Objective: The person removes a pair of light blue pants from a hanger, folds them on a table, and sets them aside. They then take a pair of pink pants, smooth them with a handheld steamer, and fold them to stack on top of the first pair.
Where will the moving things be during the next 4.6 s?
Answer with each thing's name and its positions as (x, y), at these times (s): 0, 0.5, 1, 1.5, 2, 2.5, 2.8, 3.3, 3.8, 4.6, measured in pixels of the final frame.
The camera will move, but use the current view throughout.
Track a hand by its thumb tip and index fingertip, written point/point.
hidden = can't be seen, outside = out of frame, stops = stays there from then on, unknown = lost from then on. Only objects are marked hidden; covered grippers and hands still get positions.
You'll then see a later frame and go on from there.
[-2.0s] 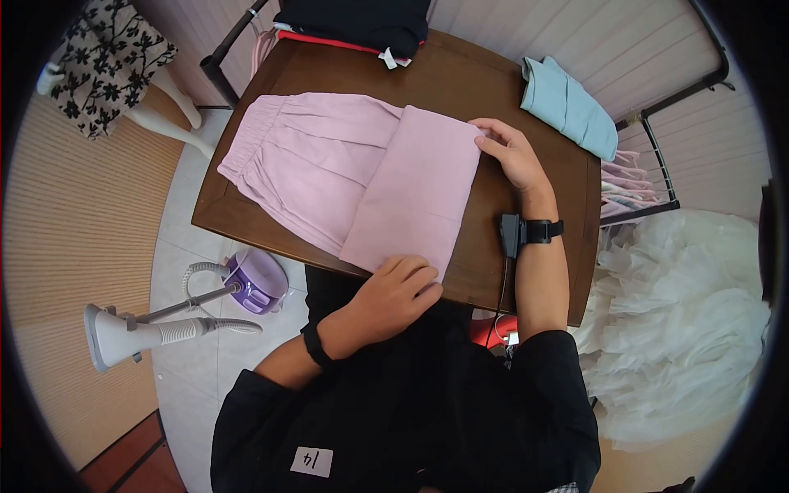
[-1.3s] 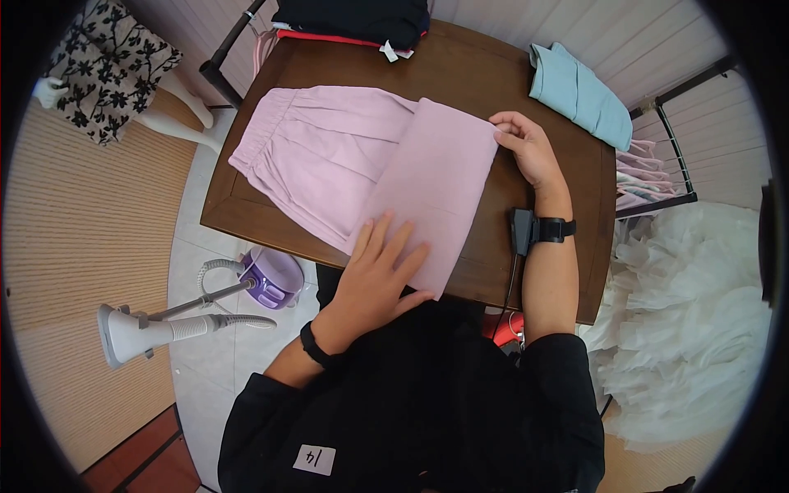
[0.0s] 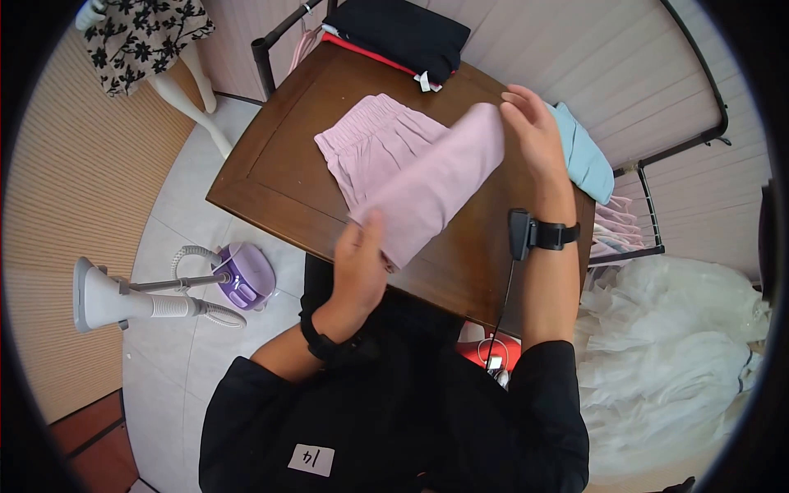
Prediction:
pink pants: (417, 179) (396, 179) (396, 180) (420, 195) (466, 201) (464, 217) (464, 222) (463, 221) (493, 212) (584, 192)
left hand: (386, 220)/(395, 203) (373, 234)/(352, 192) (335, 194)/(303, 166) (381, 176)/(366, 142) (424, 177)/(405, 152) (437, 200)/(433, 198) (441, 210)/(439, 199) (440, 206)/(442, 196) (470, 194)/(470, 178) (583, 166)/(581, 159)
right hand: (506, 110)/(509, 92) (471, 153)/(472, 140) (478, 177)/(484, 153) (497, 196)/(505, 171) (529, 204)/(539, 183) (527, 216)/(533, 182) (529, 221)/(530, 184) (526, 225)/(528, 185) (565, 217)/(572, 173) (628, 222)/(647, 196)

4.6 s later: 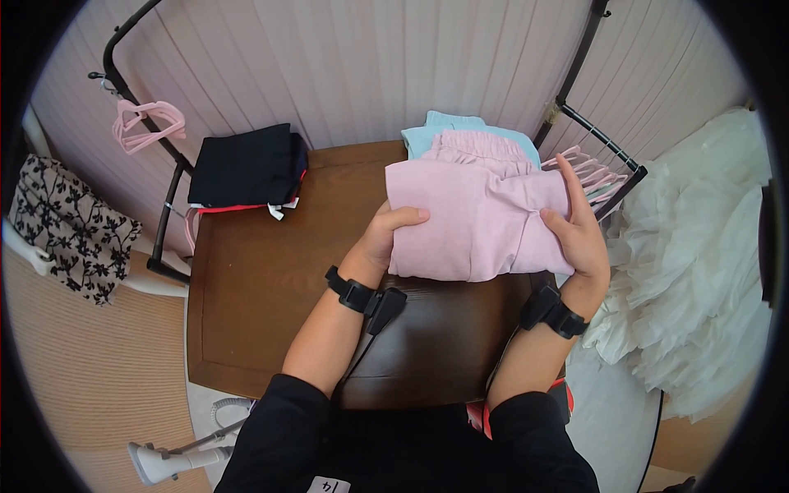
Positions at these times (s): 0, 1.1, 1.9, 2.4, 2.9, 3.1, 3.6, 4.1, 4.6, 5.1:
pink pants: (478, 212) (472, 151) (467, 157) (464, 154) (473, 152) stops
left hand: (423, 212)/(439, 188) (418, 146)/(397, 127) (418, 154)/(402, 139) (432, 162)/(426, 140) (431, 162)/(427, 141) (427, 154)/(420, 136) (381, 163)/(380, 183) (382, 227)/(368, 253) (390, 229)/(374, 254) (392, 228)/(376, 252)
right hand: (546, 215)/(557, 158) (517, 143)/(537, 124) (523, 150)/(533, 150) (493, 142)/(505, 122) (524, 127)/(520, 133) (495, 178)/(501, 199) (484, 206)/(487, 231) (571, 211)/(564, 223) (575, 197)/(574, 201) (592, 198)/(580, 199)

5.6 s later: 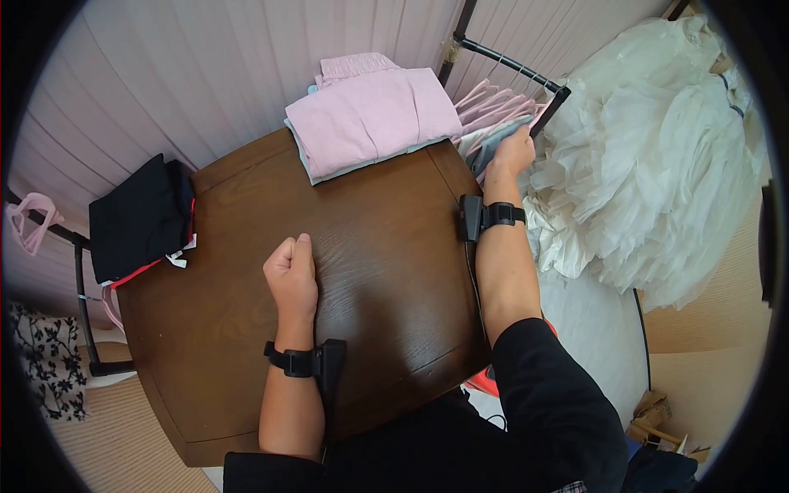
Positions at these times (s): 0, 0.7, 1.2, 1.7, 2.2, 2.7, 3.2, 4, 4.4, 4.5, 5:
pink pants: hidden (508, 167) (595, 159) (616, 156) (555, 110) (357, 211) (190, 285) (582, 169) (667, 232) (682, 248) outside
pink hanger: (538, 116) (589, 98) (732, 126) (754, 330) hidden hidden (46, 157) hidden hidden hidden (160, 489)
left hand: (303, 234)/(297, 270) (310, 232)/(297, 265) (318, 227)/(302, 259) (237, 264)/(231, 306) (485, 456)/(433, 455) (485, 435)/(442, 433) (356, 340)/(323, 348) (299, 370)/(275, 362) (151, 429)/(166, 425) (136, 449)/(152, 445) outside
right hand: (527, 128)/(509, 133) (594, 86)/(579, 86) (726, 264)/(714, 237) (702, 396)/(700, 386) (704, 408)/(691, 401) (653, 480)/(641, 466) (525, 460)/(430, 460) unknown

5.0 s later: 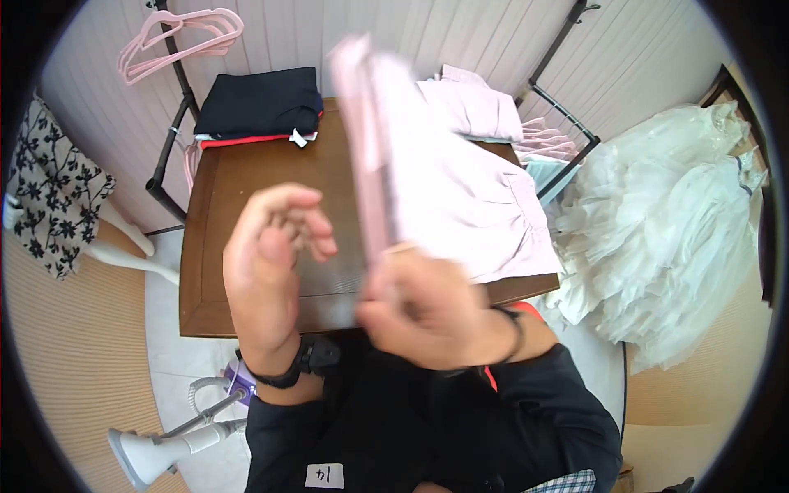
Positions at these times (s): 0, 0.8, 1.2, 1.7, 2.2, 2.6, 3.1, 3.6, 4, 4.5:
pink pants: (450, 191) (396, 223) (397, 222) (398, 219) (384, 221) (419, 205) (415, 204) (418, 209) (430, 213) (426, 211)
pink hanger: (360, 136) (273, 220) (291, 213) (294, 214) (304, 207) (327, 193) (307, 203) (350, 193) (366, 194) (369, 194)
left hand: (277, 220)/(312, 196) (289, 280)/(286, 263) (302, 285)/(295, 261) (307, 290)/(297, 262) (320, 283)/(309, 254) (348, 281)/(334, 252) (324, 273)/(318, 249) (364, 276)/(352, 251) (366, 266)/(362, 248) (342, 231)/(324, 230)
right hand: (359, 313)/(377, 299) (508, 223)/(520, 206) (510, 217)/(526, 205) (508, 218)/(530, 198) (432, 204)/(436, 163) (359, 220)/(358, 201) (357, 245)/(340, 218) (356, 249)/(351, 225) (370, 224)/(353, 194) (360, 226)/(352, 211)

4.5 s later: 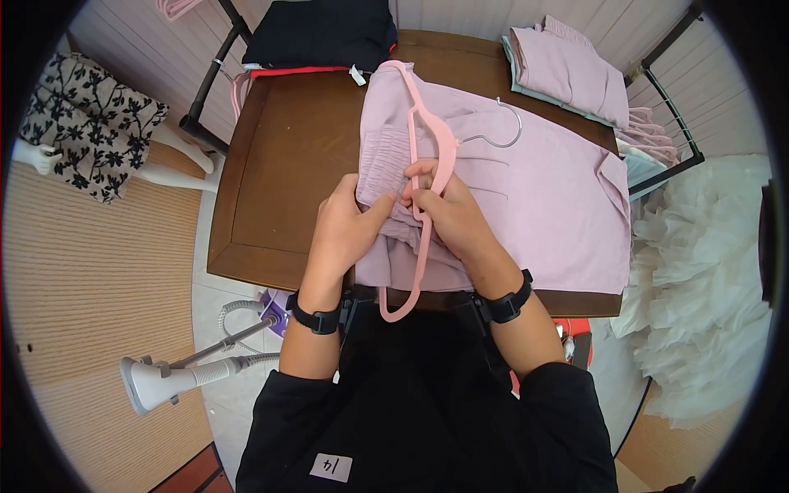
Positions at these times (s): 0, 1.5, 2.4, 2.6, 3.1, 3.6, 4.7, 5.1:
pink pants: (499, 191) (376, 184) (373, 205) (390, 209) (431, 216) (405, 205) (334, 218) (352, 210)
pink hanger: (432, 154) (451, 147) (612, 224) (620, 233) (675, 263) (632, 237) (660, 215) (655, 228)
left hand: (389, 195)/(370, 188) (76, 248)/(70, 230) (105, 234)/(104, 229) (127, 244)/(128, 242) (159, 241)/(159, 239) (202, 253)/(205, 251) (148, 236)/(144, 222) (172, 221)/(169, 209)
right hand: (413, 192)/(406, 172) (443, 184)/(435, 181) (609, 264)/(607, 256) (614, 269)/(613, 261) (663, 267)/(662, 258) (621, 254)/(624, 270) (644, 250)/(640, 258) (649, 258)/(643, 261)

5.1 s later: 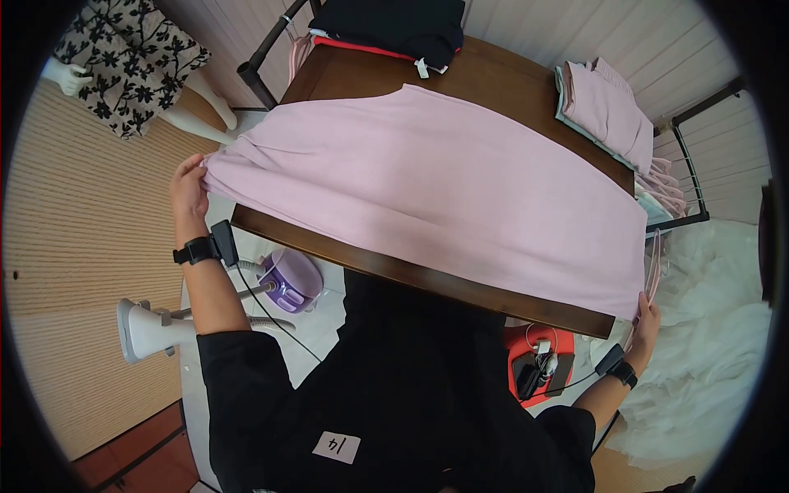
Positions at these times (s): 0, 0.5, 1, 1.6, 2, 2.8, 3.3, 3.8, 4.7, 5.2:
pink hanger: (653, 269) (666, 273) (646, 283) (651, 280) (663, 306) (458, 147) (447, 63) (434, 121) (386, 81) outside
left hand: (201, 166)/(199, 154) (204, 190)/(206, 185) (217, 205)/(213, 192) (346, 148)/(335, 109) (366, 217)/(355, 170) (435, 200)/(446, 194) (405, 99)/(423, 104) (453, 8)/(444, 0) outside (231, 7)/outside
right hand: (643, 294)/(637, 296) (654, 291)/(648, 289) (634, 300)/(629, 298) (639, 298)/(634, 296) (653, 314)/(645, 316) (493, 205)/(477, 192) (500, 203)/(485, 182) (496, 193)/(478, 186) (507, 185)/(484, 180) outside

